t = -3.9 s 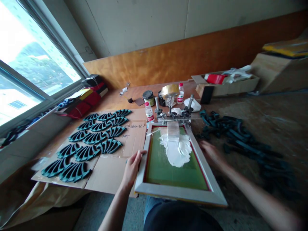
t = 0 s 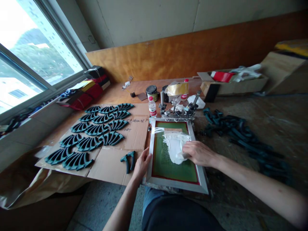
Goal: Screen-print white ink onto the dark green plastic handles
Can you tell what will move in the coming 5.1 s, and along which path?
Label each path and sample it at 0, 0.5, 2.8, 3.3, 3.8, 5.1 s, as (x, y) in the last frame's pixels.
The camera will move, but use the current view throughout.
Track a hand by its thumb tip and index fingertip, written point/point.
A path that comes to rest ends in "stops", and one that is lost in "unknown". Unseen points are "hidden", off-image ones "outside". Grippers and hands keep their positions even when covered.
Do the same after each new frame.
hinged screen-printing frame with green mesh: (175, 155) (176, 155) hidden (175, 153) (176, 154) (189, 105)
small ink squeegee: (184, 151) (178, 129) (179, 132) (185, 153) (177, 131) hidden
right hand: (188, 155)/(186, 159) (178, 131)/(174, 122) (190, 131)/(190, 122) (189, 156)/(187, 161) (178, 138)/(172, 127) (229, 147)/(230, 145)

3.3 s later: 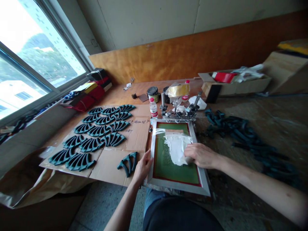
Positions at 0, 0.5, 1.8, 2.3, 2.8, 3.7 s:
hinged screen-printing frame with green mesh: (176, 154) (177, 156) (190, 106) (190, 106) (176, 153) (176, 154)
small ink squeegee: (186, 154) (178, 133) hidden hidden (180, 133) (173, 137)
left hand: (152, 158)/(150, 150) (153, 155)/(149, 148) (122, 167)/(124, 175) (134, 107)/(146, 107) (152, 158)/(148, 148) (152, 157)/(149, 149)
right hand: (191, 157)/(188, 162) (179, 139)/(173, 128) (231, 148)/(232, 146) (188, 156)/(178, 152) (183, 134)/(183, 123) (180, 145)/(172, 137)

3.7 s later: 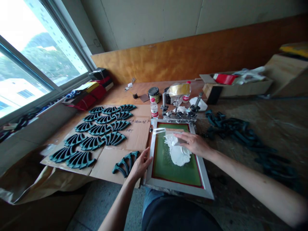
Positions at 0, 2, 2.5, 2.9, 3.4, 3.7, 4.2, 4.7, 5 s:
hinged screen-printing frame with green mesh: (176, 155) (183, 106) (183, 106) (183, 106) (183, 106) (181, 147) (176, 155) (176, 155) (179, 156)
small ink squeegee: (174, 137) hidden hidden hidden hidden (182, 119) (182, 149) (184, 161) (181, 125)
dark green plastic handle: (137, 156) (135, 159) (123, 157) (115, 156) stops
dark green plastic handle: (131, 160) (130, 161) (118, 156) (111, 154) stops
dark green plastic handle: (126, 164) (125, 164) (113, 155) (107, 153) stops
dark green plastic handle: (119, 169) (119, 167) (108, 154) (102, 152) (104, 154) stops
dark green plastic handle: hidden (112, 173) (101, 156) (96, 153) (99, 155) stops
left hand: (152, 157)/(149, 149) (137, 166)/(129, 162) (118, 168)/(116, 159) (111, 164)/(109, 157) (138, 112)/(146, 109) (142, 132)/(149, 135) (152, 153)/(151, 147) (153, 153)/(151, 148) (148, 143)/(150, 141)

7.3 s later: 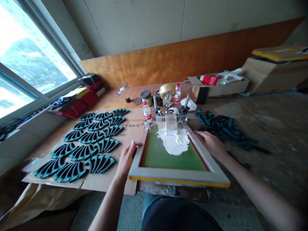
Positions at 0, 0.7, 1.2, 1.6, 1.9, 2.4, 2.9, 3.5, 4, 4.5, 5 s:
hinged screen-printing frame with green mesh: (174, 151) (169, 154) (170, 154) (174, 106) (172, 106) (172, 106) (172, 106) (169, 155) (169, 155) (170, 155) (173, 107)
small ink squeegee: (171, 124) (179, 153) (170, 132) hidden hidden hidden hidden (171, 134) (180, 154) (169, 133) hidden
dark green plastic handle: hidden hidden hidden (176, 152) (166, 153) (118, 173) (123, 170) stops
dark green plastic handle: hidden hidden hidden hidden hidden (216, 149) (173, 154) hidden hidden hidden (175, 153)
left hand: (136, 141)/(142, 143) (147, 158)/(146, 153) (144, 154)/(143, 149) (129, 114)/(138, 114) (165, 154)/(170, 158) (125, 175)/(124, 177) (131, 134)/(134, 132) (145, 159)/(144, 152) (146, 160)/(146, 154) (145, 157)/(143, 150) (132, 116)/(140, 115)

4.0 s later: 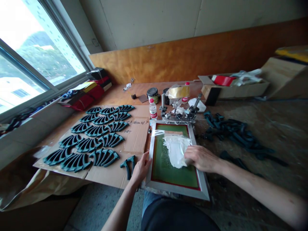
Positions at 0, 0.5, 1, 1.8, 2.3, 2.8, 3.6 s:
hinged screen-printing frame with green mesh: (174, 156) (177, 157) (187, 107) (190, 107) (190, 107) (177, 157) (174, 156)
small ink squeegee: (187, 157) (176, 133) hidden hidden hidden (179, 131) (183, 162)
dark green plastic handle: hidden hidden (182, 155) (119, 173) (123, 173) stops
left hand: (150, 159)/(150, 153) (150, 156)/(148, 148) (140, 113)/(148, 113) (123, 174)/(125, 177) (135, 121)/(143, 122) (149, 154)/(148, 148) (150, 158)/(150, 154)
right hand: (189, 159)/(187, 163) (179, 138)/(175, 128) (188, 154)/(191, 154) unknown

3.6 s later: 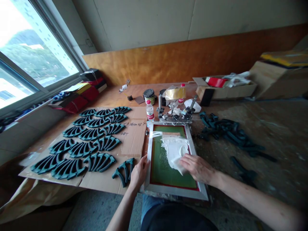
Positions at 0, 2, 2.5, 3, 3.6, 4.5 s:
hinged screen-printing frame with green mesh: (172, 157) (186, 108) (186, 108) (177, 157) (173, 157) (186, 126)
small ink squeegee: (181, 164) hidden hidden (176, 129) (185, 161) (178, 113)
left hand: (148, 161)/(148, 156) (113, 179)/(117, 186) (131, 133)/(135, 133) (144, 152)/(146, 150) (148, 162)/(147, 155) (135, 121)/(144, 122)

